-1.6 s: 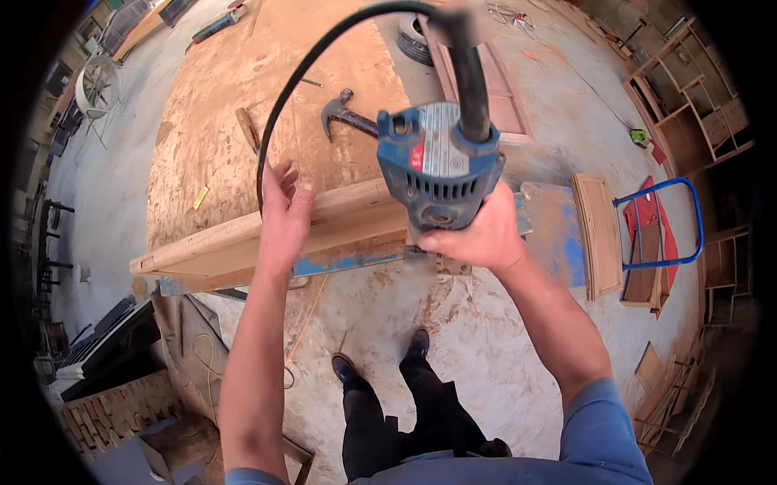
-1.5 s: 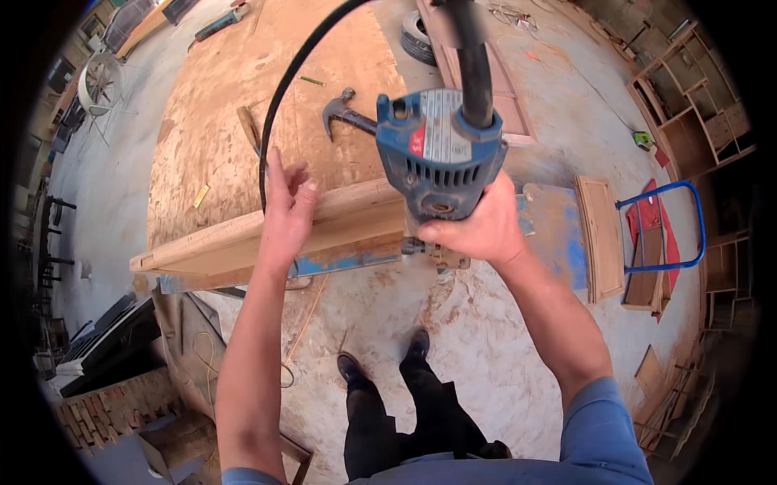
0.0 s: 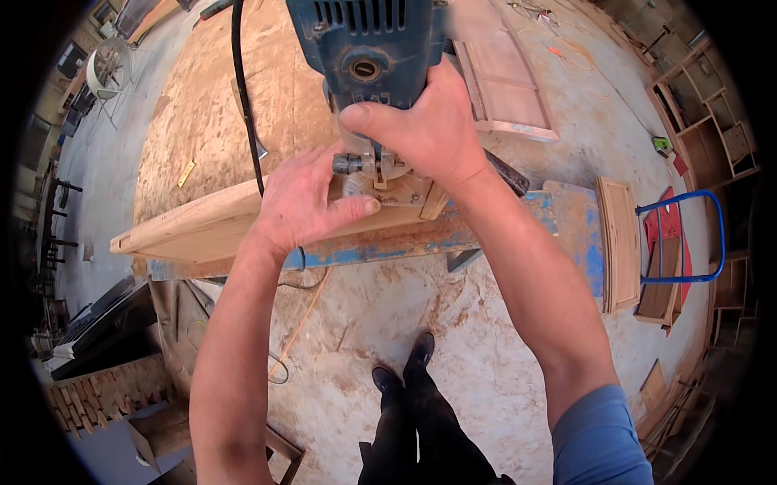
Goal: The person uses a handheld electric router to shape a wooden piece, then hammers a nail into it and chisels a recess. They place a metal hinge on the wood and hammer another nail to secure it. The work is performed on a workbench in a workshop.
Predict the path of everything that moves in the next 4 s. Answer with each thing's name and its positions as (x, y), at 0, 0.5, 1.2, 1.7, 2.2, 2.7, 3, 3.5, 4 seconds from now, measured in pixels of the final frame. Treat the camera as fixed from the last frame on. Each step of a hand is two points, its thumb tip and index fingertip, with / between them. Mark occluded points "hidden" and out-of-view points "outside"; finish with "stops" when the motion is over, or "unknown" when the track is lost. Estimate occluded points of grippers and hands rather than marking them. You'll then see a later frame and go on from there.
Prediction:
blue handheld electric router: (373, 79) (369, 73) (366, 73) (361, 70) (361, 68) (361, 68) (358, 67) (358, 66) (356, 61)
left hand: (380, 208)/(354, 148) (382, 205)/(351, 158) (377, 205)/(347, 151) (376, 203)/(341, 148) (378, 200)/(341, 152) (376, 199)/(343, 155) (376, 197)/(342, 161) (374, 196)/(334, 170) (370, 193)/(327, 171)
right hand: (336, 123)/(367, 54) (335, 117)/(368, 52) (333, 117)/(366, 52) (330, 113)/(367, 47) (329, 111)/(367, 49) (329, 111)/(366, 51) (327, 111)/(368, 50) stops

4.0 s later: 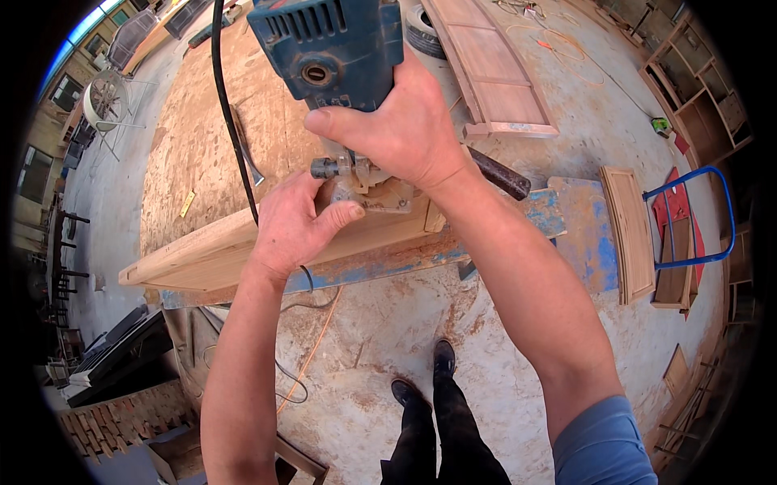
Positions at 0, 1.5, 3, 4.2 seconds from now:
blue handheld electric router: (334, 80) (397, 78) (398, 70) (394, 66)
left hand: (367, 211)/(323, 192) (388, 221)/(345, 150) (409, 207)/(354, 192) (403, 203)/(356, 188)
right hand: (306, 129)/(343, 57) (365, 116)/(393, 55) (371, 115)/(411, 56) (363, 110)/(408, 50)

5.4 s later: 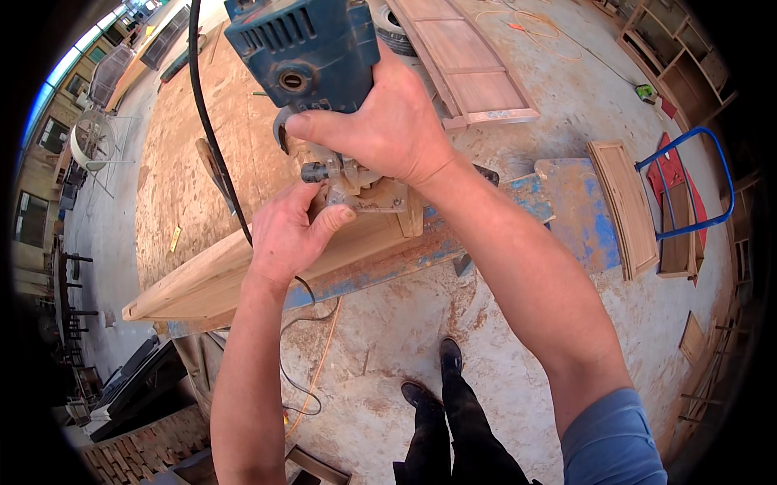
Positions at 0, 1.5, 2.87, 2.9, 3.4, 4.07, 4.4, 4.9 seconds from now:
blue handheld electric router: (314, 82) (312, 93) (305, 100) (305, 100) (304, 97) (304, 90) (305, 88) (301, 104)
left hand: (355, 211)/(319, 191) (357, 221)/(317, 204) (357, 227)/(321, 198) (357, 227)/(322, 198) (355, 224)/(317, 205) (352, 215)/(313, 207) (352, 214)/(314, 205) (355, 227)/(323, 198)
right hand: (287, 132)/(332, 64) (285, 145)/(328, 68) (279, 153)/(323, 74) (279, 153)/(322, 74) (277, 152)/(320, 73) (277, 141)/(320, 69) (278, 138)/(322, 65) (274, 158)/(317, 76)

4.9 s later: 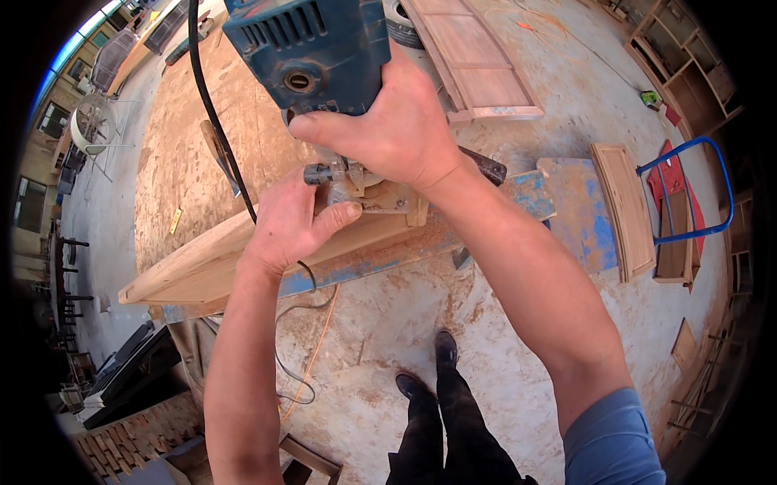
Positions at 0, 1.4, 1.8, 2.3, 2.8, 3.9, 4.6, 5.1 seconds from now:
blue handheld electric router: (321, 82) (319, 70) (321, 71) (311, 85) (307, 83) (311, 74) (306, 89) (300, 86)
left hand: (364, 211)/(331, 182) (358, 197)/(322, 184) (357, 202)/(314, 186) (355, 214)/(315, 192) (353, 213)/(315, 191) (350, 200)/(313, 182) (354, 218)/(313, 195) (350, 215)/(314, 191)
right hand: (291, 134)/(336, 57) (288, 114)/(326, 48) (292, 119)/(333, 52) (283, 137)/(327, 61) (277, 136)/(321, 61) (284, 109)/(319, 41) (274, 141)/(322, 67) (270, 136)/(311, 63)

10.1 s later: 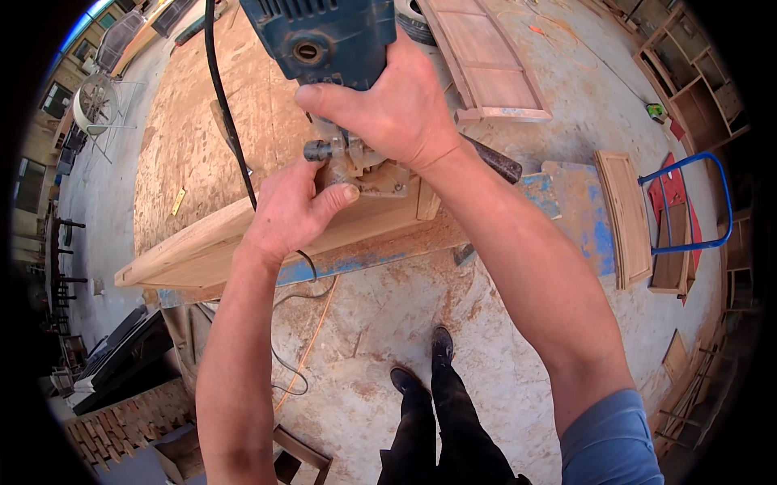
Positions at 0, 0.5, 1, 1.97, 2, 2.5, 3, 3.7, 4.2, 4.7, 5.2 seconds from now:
blue handheld electric router: (328, 58) (327, 71) (331, 70) (315, 63) (317, 61) (323, 64) (338, 59) (371, 51) (384, 47) (397, 48) (394, 64)
left hand: (363, 190)/(319, 181) (365, 204)/(337, 158) (365, 204)/(335, 168) (350, 201)/(321, 179) (351, 201)/(322, 179) (365, 195)/(322, 183) (370, 191)/(321, 185) (384, 189)/(331, 160) (390, 187)/(336, 158) (390, 187)/(336, 163) (382, 201)/(337, 149)
right hand: (293, 103)/(338, 43) (297, 121)/(335, 53) (298, 119)/(336, 52) (282, 106)/(329, 49) (283, 106)/(328, 48) (294, 98)/(326, 31) (308, 91)/(332, 26) (342, 80)/(366, 16) (351, 78)/(369, 26) (359, 82)/(376, 29) (361, 101)/(386, 56)

